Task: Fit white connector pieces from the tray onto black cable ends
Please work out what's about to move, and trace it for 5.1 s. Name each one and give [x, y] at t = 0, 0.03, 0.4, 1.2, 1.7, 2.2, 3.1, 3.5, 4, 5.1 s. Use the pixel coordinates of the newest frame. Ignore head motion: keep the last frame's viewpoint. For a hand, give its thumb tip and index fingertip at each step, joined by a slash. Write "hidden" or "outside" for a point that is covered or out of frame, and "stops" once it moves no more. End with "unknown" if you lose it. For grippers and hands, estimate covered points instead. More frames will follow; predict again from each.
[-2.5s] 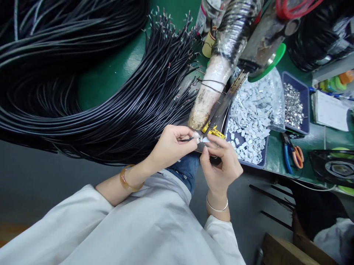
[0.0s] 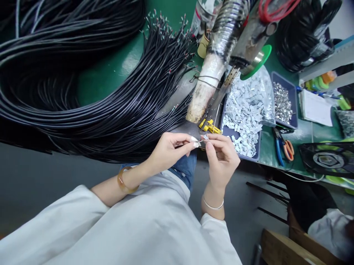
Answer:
black cable: [183, 144] [183, 144] [183, 146] [184, 148] [183, 148] [181, 152] [181, 140] [180, 137] [184, 132] [184, 132]
white connector piece: [205, 137] [205, 137] [200, 141] [198, 144] [197, 144] [195, 145] [203, 145] [203, 137] [201, 132] [203, 132]
left hand: [200, 146]/[195, 152] [200, 146]/[194, 155] [205, 146]/[192, 162] [201, 151]/[191, 159] [199, 152]/[191, 157] [198, 156]/[193, 161] [197, 143]/[192, 145] [199, 141]/[197, 142] [199, 134]/[199, 138] [197, 133]/[200, 136]
right hand: [207, 143]/[204, 142] [206, 143]/[204, 142] [202, 146]/[200, 145] [202, 149]/[198, 147] [200, 149]/[197, 147] [198, 150]/[196, 151] [202, 157]/[206, 156] [207, 146]/[209, 146] [202, 144]/[203, 145] [202, 142]/[204, 143]

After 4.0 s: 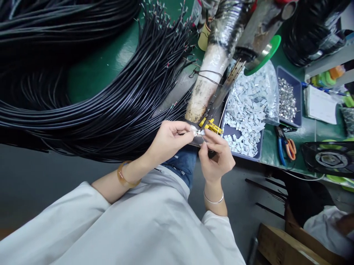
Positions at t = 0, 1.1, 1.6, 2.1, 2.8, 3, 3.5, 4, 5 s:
right hand: [202, 144]/[203, 146] [202, 143]/[204, 144] [202, 142]/[203, 142] [202, 140]/[204, 140] [200, 141]/[204, 144] [200, 141]/[203, 143] [202, 138]/[203, 138] [202, 139]/[204, 141] [204, 139]/[206, 143]

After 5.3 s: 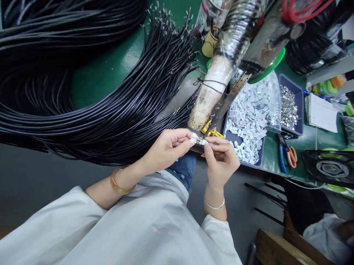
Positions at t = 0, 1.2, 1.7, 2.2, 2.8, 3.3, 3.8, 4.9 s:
black cable: [181, 141] [182, 158] hidden hidden hidden hidden hidden hidden
black cable: hidden hidden hidden [149, 125] [127, 103] [160, 140] [187, 153] [188, 163]
white connector piece: [204, 142] [201, 159] hidden hidden hidden hidden hidden hidden
white connector piece: hidden hidden hidden hidden hidden [243, 137] [205, 151] [203, 167]
left hand: [199, 141]/[195, 148] [195, 160]/[197, 163] [177, 129]/[180, 127] [163, 125]/[160, 122] [150, 67]/[150, 63] [177, 138]/[179, 134] [210, 164]/[202, 160] [207, 175]/[203, 173]
right hand: [205, 145]/[207, 149] [239, 174]/[236, 170] [216, 162]/[220, 167] [243, 140]/[243, 142] [237, 135]/[236, 139] [242, 138]/[245, 144] [206, 155]/[205, 155] [205, 161]/[201, 164]

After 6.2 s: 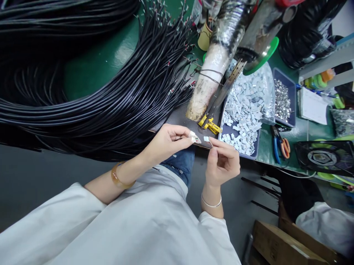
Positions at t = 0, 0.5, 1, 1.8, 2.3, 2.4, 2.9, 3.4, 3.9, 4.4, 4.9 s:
black cable: [180, 136] [184, 132] [185, 128] [184, 129] [184, 131] [185, 133] [181, 158] hidden hidden hidden hidden
black cable: hidden hidden hidden hidden hidden hidden hidden [172, 131] [177, 141] [184, 139] [186, 142]
white connector piece: [206, 138] [203, 135] [206, 129] [204, 132] [202, 134] [203, 135] [198, 165] hidden hidden hidden hidden
left hand: [199, 143]/[196, 145] [198, 137]/[200, 139] [199, 130]/[200, 133] [198, 133]/[200, 136] [199, 135]/[200, 137] [199, 137]/[200, 139] [189, 157]/[193, 157] [190, 133]/[197, 128] [192, 147]/[194, 145] [203, 143]/[199, 144] [208, 153]/[198, 153]
right hand: [211, 149]/[213, 151] [203, 145]/[204, 146] [202, 140]/[203, 140] [201, 137]/[203, 138] [200, 141]/[203, 145] [202, 142]/[206, 145] [246, 155]/[254, 147] [244, 137]/[246, 141] [237, 131]/[239, 136] [209, 146]/[208, 147] [205, 147]/[204, 145]

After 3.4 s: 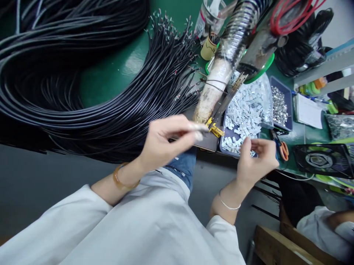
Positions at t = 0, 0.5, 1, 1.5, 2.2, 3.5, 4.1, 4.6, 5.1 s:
black cable: [183, 134] [184, 143] [191, 141] [193, 144] [191, 141] [188, 141] [188, 143] [190, 135] [192, 132]
white connector piece: hidden hidden [212, 142] [207, 142] [208, 142] [212, 141] [206, 145] [207, 136] [210, 132]
left hand: [199, 135]/[205, 131] [198, 148]/[200, 147] [210, 145]/[205, 146] [214, 154]/[204, 154] [207, 147]/[206, 146] [202, 146]/[201, 147] [202, 148]/[199, 149] [205, 139]/[203, 142] [206, 134]/[205, 135]
right hand: [245, 139]/[248, 144] [239, 134]/[240, 139] [215, 148]/[213, 149] [210, 149]/[209, 147] [208, 151]/[211, 149] [214, 149]/[215, 149] [216, 147]/[216, 149] [206, 147]/[208, 149] [207, 143]/[209, 143]

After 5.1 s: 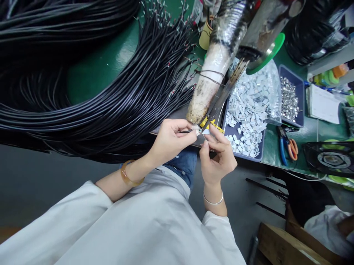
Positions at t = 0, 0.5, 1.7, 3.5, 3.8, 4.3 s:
black cable: [185, 131] [185, 133] [183, 136] [185, 152] [183, 140] [185, 135]
white connector piece: [206, 132] [205, 134] [203, 137] [203, 153] [202, 138] [206, 133]
left hand: [201, 134]/[201, 135] [200, 136]/[199, 135] [196, 139]/[199, 142] [195, 155]/[196, 158] [198, 143]/[198, 146] [198, 137]/[202, 137]
right hand: [204, 144]/[205, 144] [202, 145]/[204, 147] [204, 143]/[204, 143] [258, 167]/[273, 168] [207, 147]/[207, 147] [204, 143]/[206, 144]

